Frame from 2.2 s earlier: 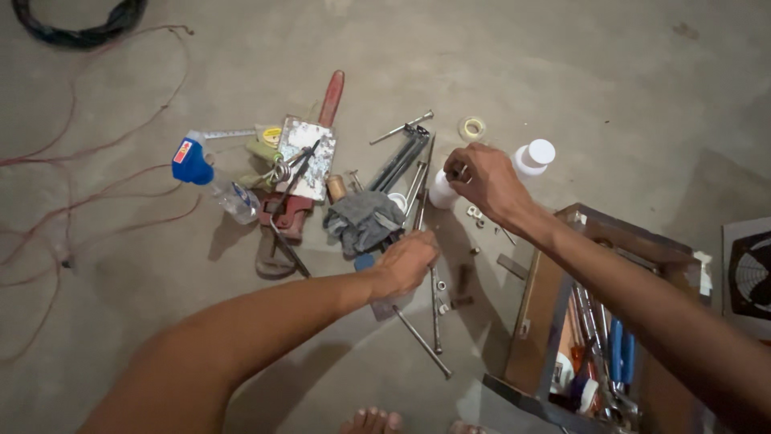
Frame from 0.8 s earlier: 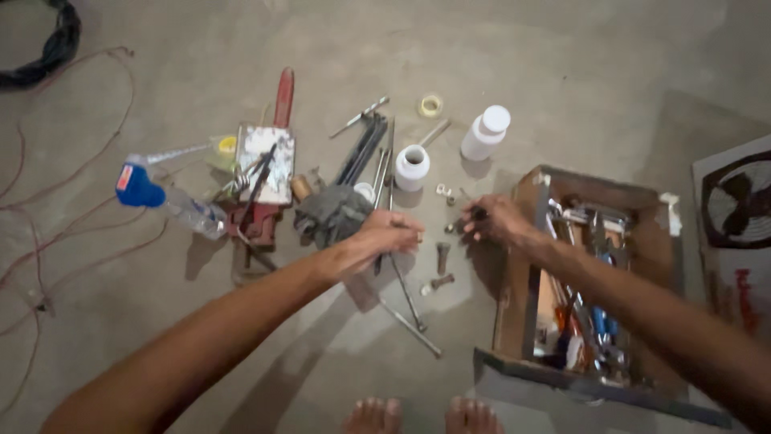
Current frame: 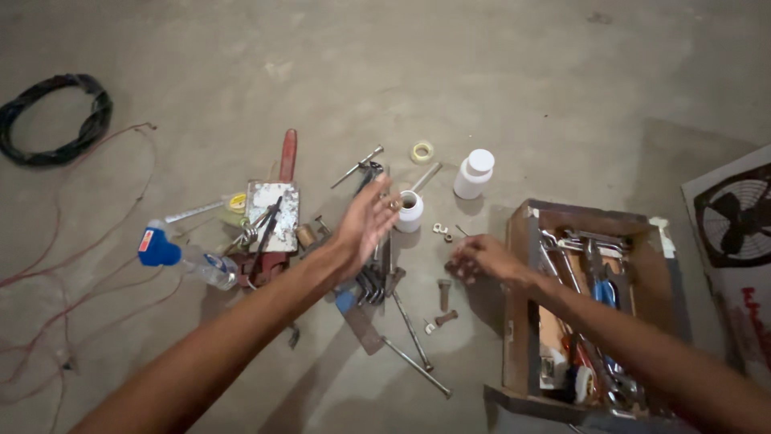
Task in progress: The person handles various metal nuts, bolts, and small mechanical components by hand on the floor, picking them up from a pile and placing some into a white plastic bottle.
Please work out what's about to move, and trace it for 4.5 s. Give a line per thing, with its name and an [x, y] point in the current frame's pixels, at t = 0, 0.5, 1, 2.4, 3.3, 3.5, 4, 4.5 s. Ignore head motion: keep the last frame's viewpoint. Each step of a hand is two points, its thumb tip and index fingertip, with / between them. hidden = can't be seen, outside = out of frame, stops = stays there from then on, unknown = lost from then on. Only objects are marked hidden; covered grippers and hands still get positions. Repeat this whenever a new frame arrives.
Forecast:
open white plastic bottle: [408, 211] [408, 211] [408, 211] [408, 211] [413, 236] [423, 258] stops
flat rusty metal blade: [377, 216] [377, 216] [377, 216] [377, 216] [377, 216] [377, 216] [382, 237] [376, 237]
left hand: [379, 180]/[386, 182] [372, 200]/[383, 203] [376, 223]/[389, 226] [361, 271]/[370, 260] [362, 265]/[362, 260] [367, 237]/[367, 223] [379, 237]/[382, 232] [377, 256]/[375, 245]
right hand: [462, 242]/[453, 252] [466, 319]/[474, 323] [465, 241]/[469, 232] [408, 203]/[412, 193] [412, 250]/[411, 213] [425, 276]/[420, 237] [456, 275]/[450, 251] [449, 272]/[455, 263]

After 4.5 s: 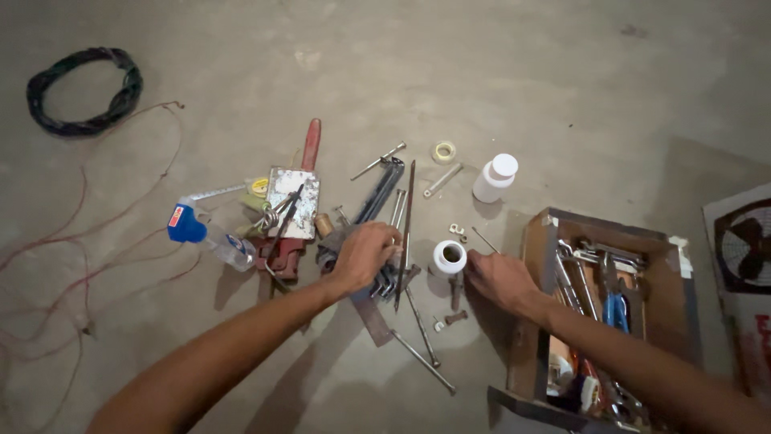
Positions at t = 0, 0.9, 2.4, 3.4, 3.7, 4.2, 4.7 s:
grey rag: [334, 247] [362, 256] [306, 273] stops
left hand: [399, 250]/[398, 239] [350, 259]/[362, 243] [388, 261]/[386, 253] [405, 233]/[418, 230] [431, 218]/[434, 217] [446, 241]/[449, 221] [458, 257]/[473, 208]
right hand: [467, 272]/[474, 263] [473, 276]/[479, 263] [470, 275]/[475, 264] [479, 249]/[483, 246] [453, 243]/[452, 227] [466, 229]/[458, 247] [471, 228]/[485, 261]

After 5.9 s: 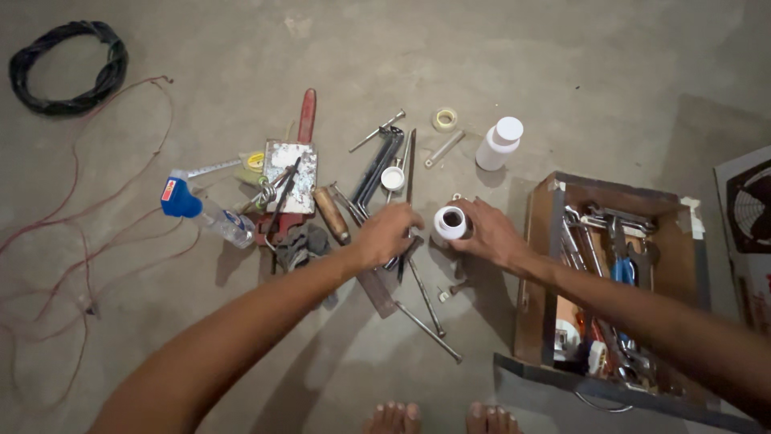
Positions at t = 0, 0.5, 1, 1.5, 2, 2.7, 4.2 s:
open white plastic bottle: [449, 224] [455, 202] [457, 203] [455, 210] [452, 220] [446, 212] [470, 187]
dark hex bolt: [413, 246] [430, 222] [450, 194] [455, 199] hidden hidden hidden
left hand: [407, 238]/[418, 226] [418, 245]/[418, 235] [447, 202]/[447, 188] [445, 200]/[462, 185] [436, 224]/[455, 201] [430, 218]/[449, 190] [427, 266]/[438, 254]
right hand: [452, 243]/[450, 206] [453, 221]/[453, 189] [454, 221]/[452, 194] [454, 227]/[450, 196] [457, 239]/[450, 199] [465, 207]/[463, 179] [473, 217]/[465, 176]

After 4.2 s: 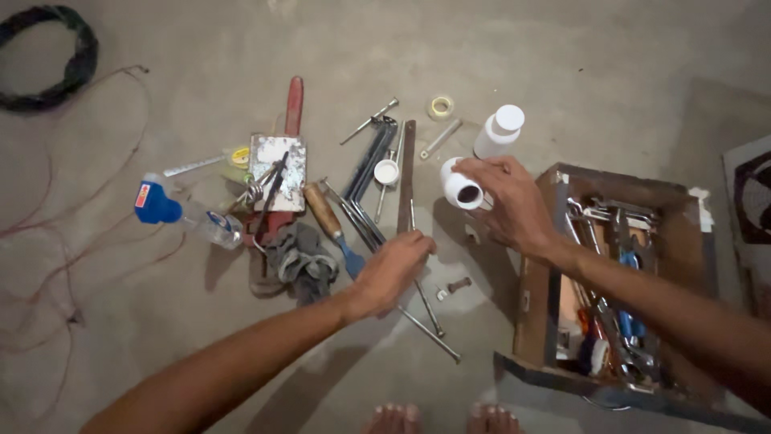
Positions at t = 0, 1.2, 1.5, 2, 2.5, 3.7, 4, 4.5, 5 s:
open white plastic bottle: [461, 186] [466, 201] [471, 203] [483, 173] [487, 153] [487, 174] [489, 181] [472, 198] [453, 196]
thick rusty bolt: hidden hidden hidden hidden [463, 139] [485, 178] hidden hidden hidden
left hand: [419, 267]/[430, 254] [463, 220]/[475, 186] [469, 212]/[471, 189] [418, 144]/[425, 144] [459, 145]/[466, 131] [469, 185]/[476, 156] [476, 192]/[477, 190] [461, 197]/[467, 193] [451, 189]/[442, 179]
right hand: [466, 216]/[456, 174] [469, 227]/[468, 174] [465, 227]/[466, 181] [484, 197]/[476, 152] [477, 177]/[480, 123] [475, 197]/[475, 147] [475, 205]/[474, 155] [467, 221]/[464, 178] [448, 221]/[449, 176]

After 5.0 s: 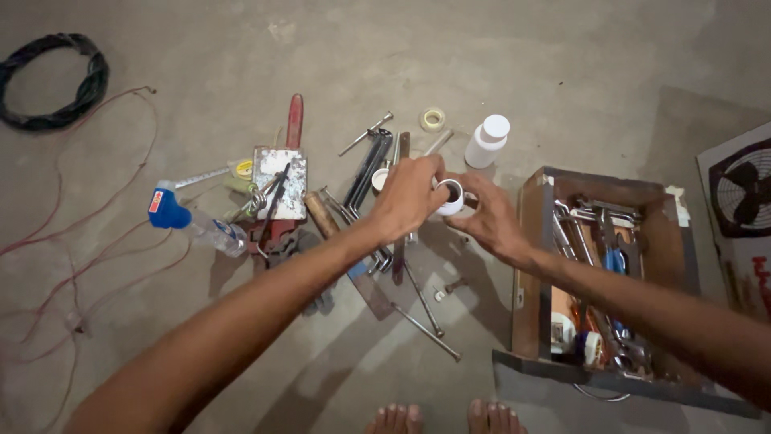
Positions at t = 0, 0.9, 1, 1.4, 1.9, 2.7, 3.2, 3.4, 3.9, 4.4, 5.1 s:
open white plastic bottle: [449, 198] [445, 222] [441, 209] stops
short rusty bolt: [455, 285] [455, 285] [455, 285] [460, 287] [457, 258] [451, 200] hidden hidden hidden hidden hidden
small U-shaped metal clip: [440, 294] [440, 294] [440, 294] [440, 294] [440, 294] [440, 294] [434, 284] [432, 281] [428, 272] stops
left hand: [447, 187]/[439, 179] [432, 217]/[444, 208] [420, 213]/[441, 190] [453, 301]/[454, 282] [454, 217]/[449, 208] [433, 224]/[444, 208] [440, 305]/[454, 296] [435, 295]/[446, 296] [427, 253]/[441, 248] [417, 267]/[426, 261] [410, 257]/[425, 249]
right hand: [445, 219]/[445, 177] [464, 245]/[450, 208] [472, 242]/[458, 209] [484, 236]/[480, 223] [477, 233]/[478, 221] [476, 232]/[479, 223] [477, 235]/[478, 225] [480, 235]/[478, 224] [477, 210]/[475, 196] [471, 199]/[470, 188] [473, 240]/[470, 225]

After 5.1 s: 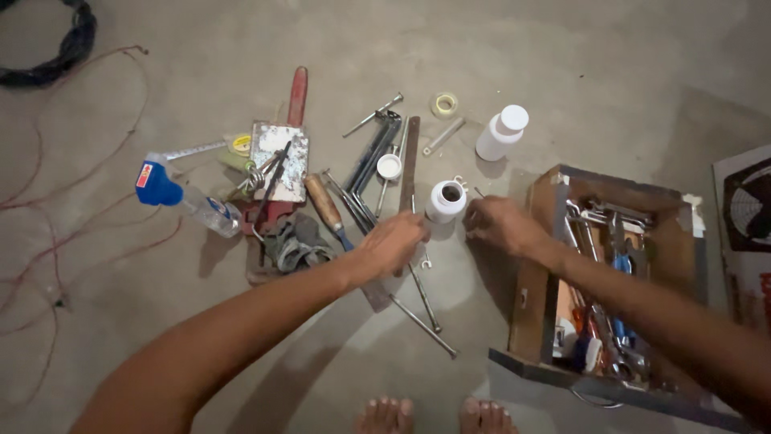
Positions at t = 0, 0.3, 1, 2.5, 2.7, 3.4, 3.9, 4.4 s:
left hand: [408, 246]/[424, 239] [398, 255]/[418, 241] [392, 248]/[409, 232] [448, 187]/[446, 179] [442, 191]/[452, 175] [415, 194]/[424, 182] [394, 206]/[402, 194] [388, 208]/[399, 198]
right hand: [474, 231]/[471, 216] [471, 226]/[468, 214] [495, 177]/[490, 161] [486, 185]/[491, 172] [492, 193]/[494, 179] [466, 187]/[455, 176] [467, 181]/[467, 166] [459, 179]/[459, 165]

